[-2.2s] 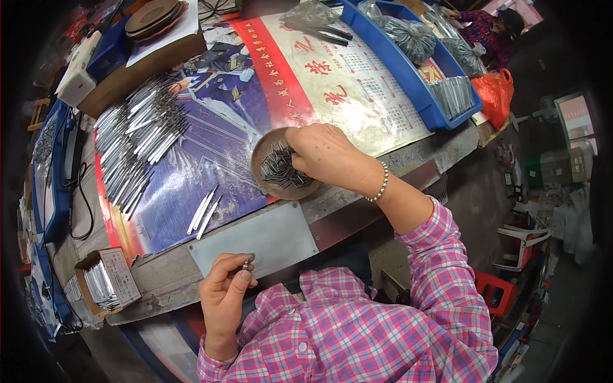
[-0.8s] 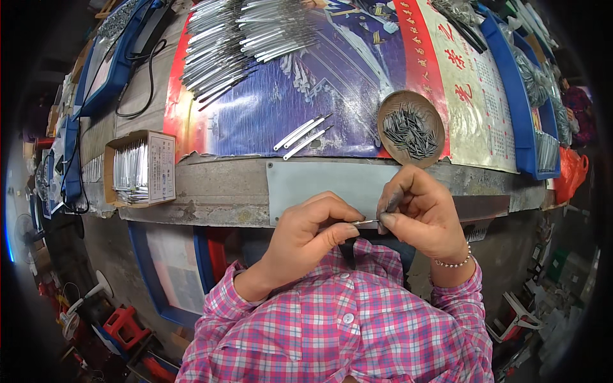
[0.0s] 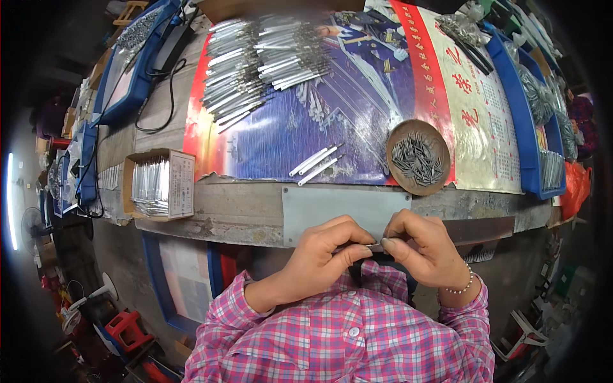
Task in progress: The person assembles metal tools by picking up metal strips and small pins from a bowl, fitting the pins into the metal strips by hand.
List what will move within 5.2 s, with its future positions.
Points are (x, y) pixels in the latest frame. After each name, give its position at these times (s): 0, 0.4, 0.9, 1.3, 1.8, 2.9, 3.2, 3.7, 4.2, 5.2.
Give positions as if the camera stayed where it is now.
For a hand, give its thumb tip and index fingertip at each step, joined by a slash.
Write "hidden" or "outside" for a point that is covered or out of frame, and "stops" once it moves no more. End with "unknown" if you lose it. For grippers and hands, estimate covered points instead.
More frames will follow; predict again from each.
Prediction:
flat silver metal strip: (366, 246) (285, 39) hidden hidden hidden hidden hidden hidden hidden hidden
flat silver metal strip: (317, 171) (317, 171) (317, 171) (317, 171) (326, 159) (349, 239) (352, 246) (350, 247) (352, 249) (358, 248)
small dark metal pin: hidden hidden hidden hidden hidden (382, 229) (375, 244) stops
left hand: (365, 250)/(368, 243) (288, 42)/(290, 37) (272, 37)/(277, 32) (317, 156)/(316, 136) (315, 160)/(314, 151) (350, 243)/(354, 236) (351, 248)/(354, 241) (352, 251)/(355, 243) (354, 252)/(358, 244) (357, 253)/(360, 244)
right hand: (388, 243)/(393, 242) (384, 235)/(391, 226) (387, 239)/(395, 234) (388, 236)/(396, 232) (425, 156)/(429, 144) (388, 228)/(386, 224) (387, 246)/(380, 235) (384, 245)/(386, 225) (384, 244)/(388, 223) (380, 249)/(389, 244)

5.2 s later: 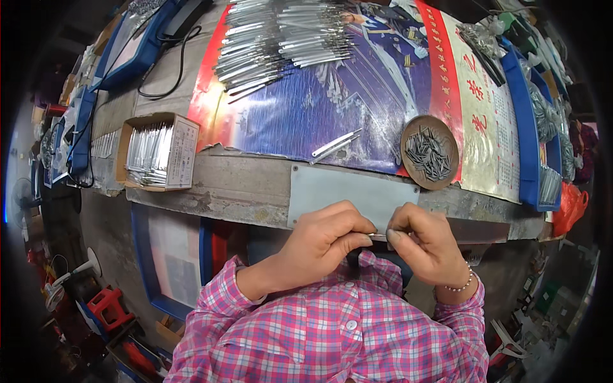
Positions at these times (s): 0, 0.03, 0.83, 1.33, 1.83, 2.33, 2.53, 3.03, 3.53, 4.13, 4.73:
flat silver metal strip: (331, 145) (331, 145) (331, 145) (341, 153) (340, 154) (372, 216) (372, 222) (375, 226) (374, 221) (306, 19) hidden
small dark metal pin: hidden hidden hidden hidden (437, 143) (413, 205) (403, 213) (390, 221) (386, 218) hidden hidden
left hand: (366, 240)/(369, 231) (366, 240)/(369, 231) (318, 56)/(320, 47) (333, 155)/(340, 135) (339, 163)/(346, 147) (367, 221)/(372, 211) (369, 226)/(374, 216) (371, 230)/(373, 224) (370, 227)/(373, 217) (308, 18)/(310, 14) (316, 65)/(320, 59)
right hand: (390, 237)/(398, 233) (390, 236)/(398, 233) (425, 207)/(429, 201) (434, 157)/(442, 149) (445, 151)/(446, 146) (418, 204)/(419, 200) (412, 208)/(410, 206) (398, 209)/(398, 208) (398, 208)/(399, 209) (415, 215)/(414, 213) (418, 210)/(422, 205)

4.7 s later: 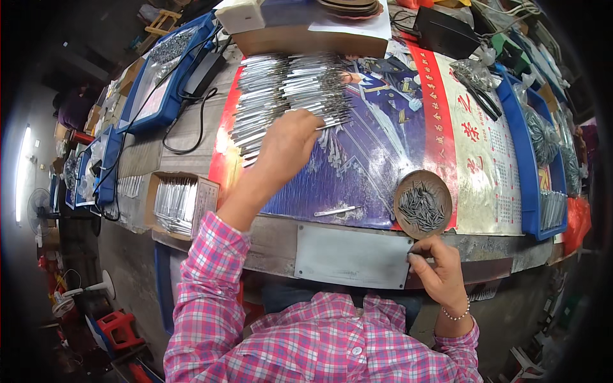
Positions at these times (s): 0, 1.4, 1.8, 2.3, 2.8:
flat silver metal strip: (335, 211) (361, 252) (366, 266) (367, 271) (371, 263)
small dark metal pin: hidden (410, 233) (383, 261) (379, 266) (386, 260)
left hand: (317, 132)/(320, 126) (354, 260)/(363, 249) (361, 271)/(368, 261) (364, 276)/(369, 268) (368, 270)/(371, 262)
right hand: (410, 259)/(415, 254) (416, 233)/(416, 222) (396, 258)/(394, 252) (384, 263)/(387, 258) (396, 259)/(395, 258)

